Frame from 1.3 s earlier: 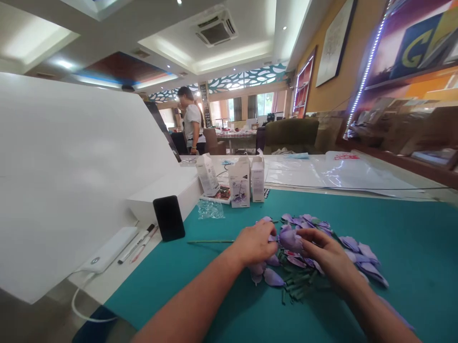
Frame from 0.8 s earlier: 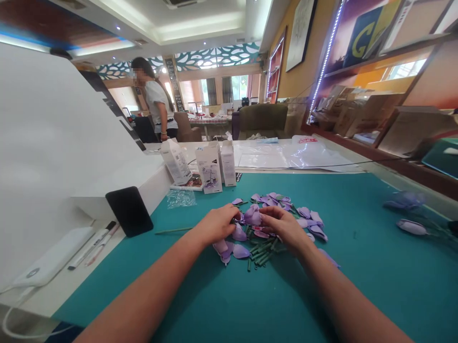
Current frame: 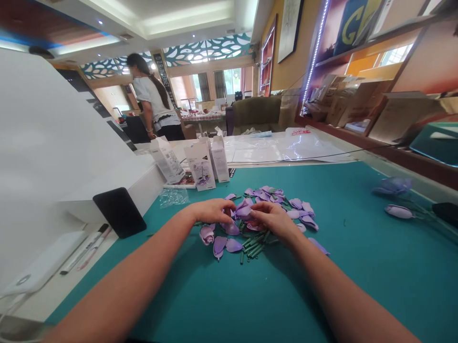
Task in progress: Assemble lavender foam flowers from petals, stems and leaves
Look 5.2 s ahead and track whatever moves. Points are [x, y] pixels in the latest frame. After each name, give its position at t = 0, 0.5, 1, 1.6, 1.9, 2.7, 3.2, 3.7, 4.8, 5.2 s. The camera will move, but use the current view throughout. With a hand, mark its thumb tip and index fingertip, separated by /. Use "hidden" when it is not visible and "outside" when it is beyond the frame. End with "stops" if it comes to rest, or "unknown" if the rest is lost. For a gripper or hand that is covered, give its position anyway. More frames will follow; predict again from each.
lavender foam flower on long green stem: [240, 212] [243, 211] [240, 208] [241, 203] [242, 201] [243, 204] [244, 202] stops
lavender foam petal: hidden hidden [307, 220] [293, 203] [261, 193] [252, 203] [252, 203] [260, 198] [253, 202] [253, 202]
left hand: [232, 223]/[237, 215] [237, 217]/[237, 215] [237, 214]/[234, 213] unknown
right hand: [247, 213]/[250, 210] [266, 210]/[266, 204] [309, 244]/[313, 243] [288, 212]/[288, 218] [258, 199]/[263, 203] [252, 209]/[256, 216] [254, 208]/[259, 214] [261, 200]/[267, 208] [256, 207]/[258, 211] [256, 207]/[259, 213]

